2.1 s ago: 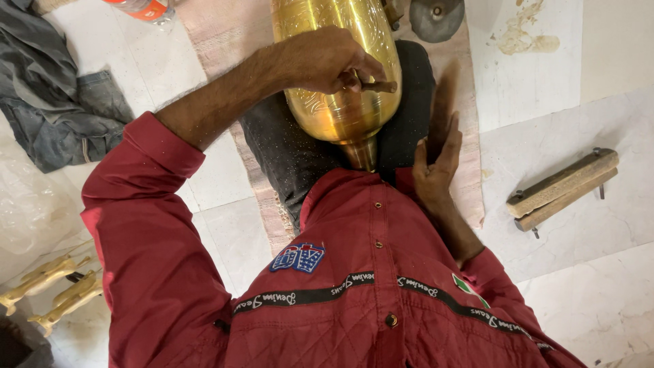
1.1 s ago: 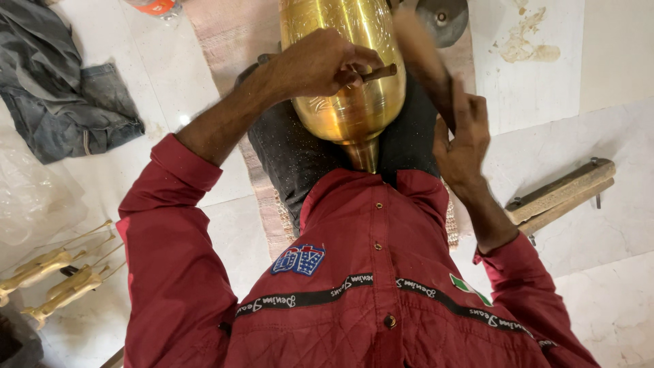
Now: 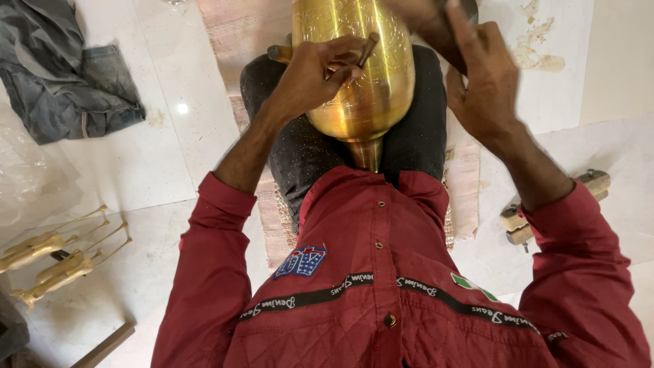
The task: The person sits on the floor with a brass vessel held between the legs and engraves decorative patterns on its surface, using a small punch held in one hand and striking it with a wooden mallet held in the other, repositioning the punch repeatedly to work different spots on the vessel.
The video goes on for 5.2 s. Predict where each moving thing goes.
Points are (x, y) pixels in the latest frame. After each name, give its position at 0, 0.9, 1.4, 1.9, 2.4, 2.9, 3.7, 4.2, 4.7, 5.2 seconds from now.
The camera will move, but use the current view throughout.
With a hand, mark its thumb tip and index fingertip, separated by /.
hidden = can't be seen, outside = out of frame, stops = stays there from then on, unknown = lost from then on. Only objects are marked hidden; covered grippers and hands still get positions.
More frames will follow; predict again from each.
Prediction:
small metal engraving punch: (365, 53) (349, 52) (337, 59) (330, 72) (329, 81) (350, 41) (323, 71) (326, 60) (343, 44) (354, 46)
wooden stick mallet: (434, 26) (389, 9) (365, 15) (339, 21) (358, 45) (422, 77) (375, 49) (320, 17) outside (426, 36)
left hand: (359, 68)/(373, 40) (352, 68)/(346, 36) (347, 74)/(336, 47) (342, 77)/(325, 55) (337, 84)/(321, 67) (352, 54)/(348, 28) (337, 66)/(318, 59) (339, 60)/(317, 42) (353, 57)/(341, 25) (358, 58)/(362, 18)
right hand: (457, 64)/(457, 14) (431, 18)/outside unknown

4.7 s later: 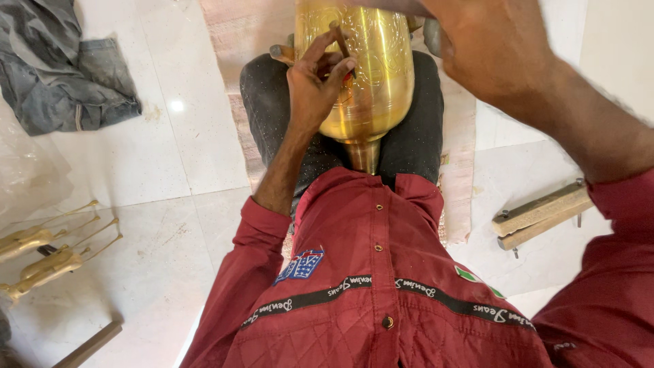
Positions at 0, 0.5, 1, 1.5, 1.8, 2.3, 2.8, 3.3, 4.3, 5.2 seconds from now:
small metal engraving punch: (343, 47) (355, 49) (345, 47) (329, 73) (326, 75) (348, 57) (353, 50) (337, 36) (388, 91) (376, 65)
wooden stick mallet: (399, 5) (425, 42) (424, 8) (354, 27) (362, 30) (414, 37) (452, 19) (443, 55) (428, 124) (437, 62)
left hand: (353, 60)/(342, 28) (358, 61)/(363, 22) (353, 59)/(349, 24) (339, 72)/(318, 54) (335, 75)/(314, 61) (353, 64)/(345, 26) (356, 65)/(355, 30) (344, 51)/(345, 23) (370, 99)/(398, 84) (362, 77)/(379, 55)
right hand: (455, 19)/outside (470, 61)/(446, 25) (445, 23)/outside (390, 33)/(360, 11) (405, 42)/(371, 10) (464, 54)/(436, 27) (476, 44)/(447, 5) (467, 102)/(466, 59) (427, 160)/(444, 128) (465, 102)/(469, 61)

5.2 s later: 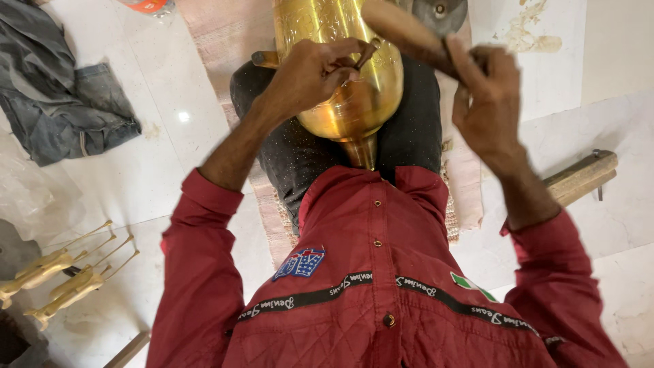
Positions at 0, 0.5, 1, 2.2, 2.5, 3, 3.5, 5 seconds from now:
small metal engraving punch: (365, 57) (338, 56) (317, 70) (380, 63) (369, 51) (344, 53) (325, 75) (382, 58)
wooden stick mallet: (427, 47) (388, 13) (349, 22) (460, 66) (429, 41) (396, 10) (378, 30) (451, 88)
left hand: (352, 72)/(366, 47) (341, 70)/(334, 40) (328, 78)/(309, 59) (355, 68)/(388, 48) (356, 67)/(372, 38) (344, 71)/(340, 40) (335, 81)/(315, 62) (364, 70)/(387, 43)
right hand: (461, 85)/(460, 42) (436, 24)/outside (423, 32)/(376, 12) (448, 103)/(463, 64) (450, 75)/(449, 30) (449, 31)/(422, 4) (439, 31)/(400, 17) (458, 110)/(467, 67)

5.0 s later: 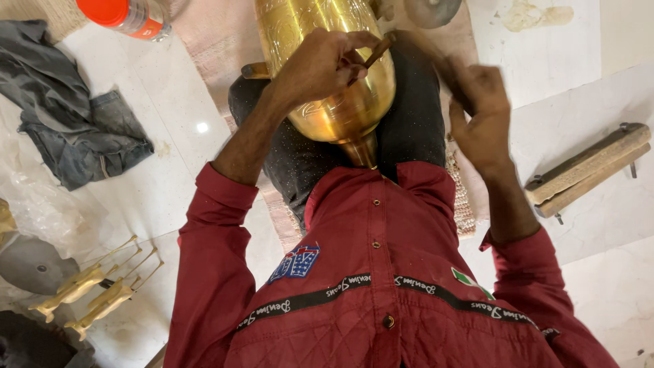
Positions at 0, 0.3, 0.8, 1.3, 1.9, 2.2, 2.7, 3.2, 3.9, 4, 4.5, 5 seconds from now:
small metal engraving punch: (375, 54) (385, 73) (378, 59) (380, 57) (355, 50) (358, 48) (353, 47) (334, 60) (372, 62) (375, 65) (377, 70) (379, 80)
wooden stick mallet: (450, 77) (440, 91) (419, 98) (464, 72) (411, 82) (438, 52) (438, 23) (415, 12) (429, 71) (451, 81) (447, 100) (448, 94)
left hand: (359, 68)/(379, 39) (363, 79)/(388, 59) (366, 71)/(383, 44) (363, 67)/(382, 44) (351, 65)/(359, 34) (352, 64)/(362, 31) (349, 65)/(353, 33) (342, 74)/(327, 44) (354, 77)/(373, 47) (357, 79)/(378, 51) (355, 79)/(379, 58) (357, 84)/(383, 66)
right hand: (460, 99)/(463, 54) (443, 127)/(460, 89) (427, 136)/(434, 94) (448, 99)/(476, 56) (431, 114)/(426, 72) (446, 85)/(449, 39) (445, 47)/(432, 3) (436, 27)/(406, 2) (451, 105)/(458, 61) (445, 116)/(466, 76) (445, 121)/(457, 84) (444, 125)/(464, 90)

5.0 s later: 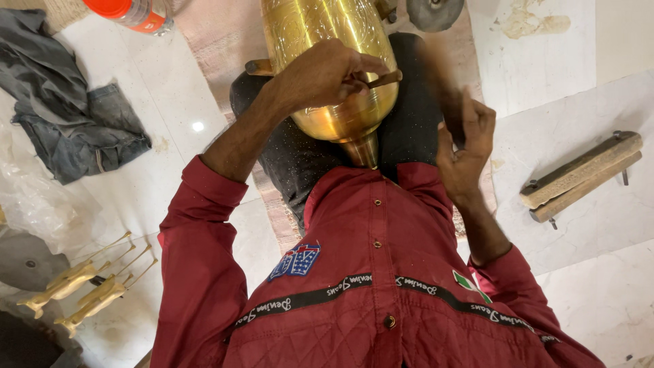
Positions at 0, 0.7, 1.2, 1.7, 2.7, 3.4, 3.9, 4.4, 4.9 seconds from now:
small metal engraving punch: (381, 81) (362, 61) (371, 62) (363, 59) (334, 71) (347, 64) (361, 66) (359, 69) (333, 68)
wooden stick mallet: (449, 97) (429, 65) (420, 83) (418, 43) (410, 13) (409, 58) (415, 80) (404, 53) (368, 25)
left hand: (358, 84)/(386, 67) (351, 74)/(366, 47) (357, 70)/(377, 43) (348, 69)/(367, 43) (339, 79)/(326, 51) (347, 68)/(352, 40) (347, 75)/(366, 46) (345, 78)/(360, 51) (337, 79)/(330, 48)
right hand: (444, 127)/(464, 94) (448, 109)/(451, 66) (446, 117)/(443, 78) (450, 74)/(451, 31) (430, 21)/(395, 8) (440, 90)/(428, 51) (443, 107)/(434, 68) (442, 80)/(435, 40) (427, 33)/(386, 11)

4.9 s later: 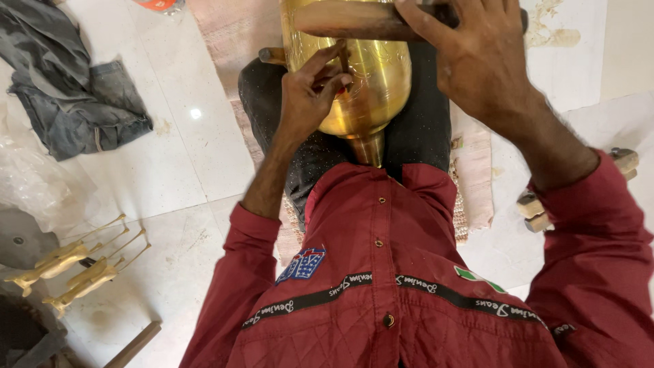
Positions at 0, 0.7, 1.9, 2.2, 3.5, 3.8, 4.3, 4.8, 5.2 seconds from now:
small metal engraving punch: (344, 63) (323, 83) (336, 69) (344, 62) (375, 66) (375, 58) (376, 59) (369, 64) (357, 64)
wooden stick mallet: (386, 21) (349, 40) (340, 26) (407, 14) (430, 97) (424, 78) (437, 56) (472, 59) (419, 73)
left hand: (347, 75)/(343, 43) (334, 86)/(313, 67) (343, 76)/(326, 48) (350, 73)/(341, 45) (355, 67)/(385, 52) (354, 62)/(375, 53) (354, 68)/(379, 43) (358, 73)/(373, 47) (346, 71)/(360, 47)
right hand: (444, 35)/(407, 9) (377, 47)/(352, 25) (414, 31)/(374, 13) (453, 32)/(413, 10) (431, 137)/(441, 98) (444, 116)/(446, 73) (444, 87)/(463, 43) (451, 88)/(478, 46) (435, 108)/(441, 66)

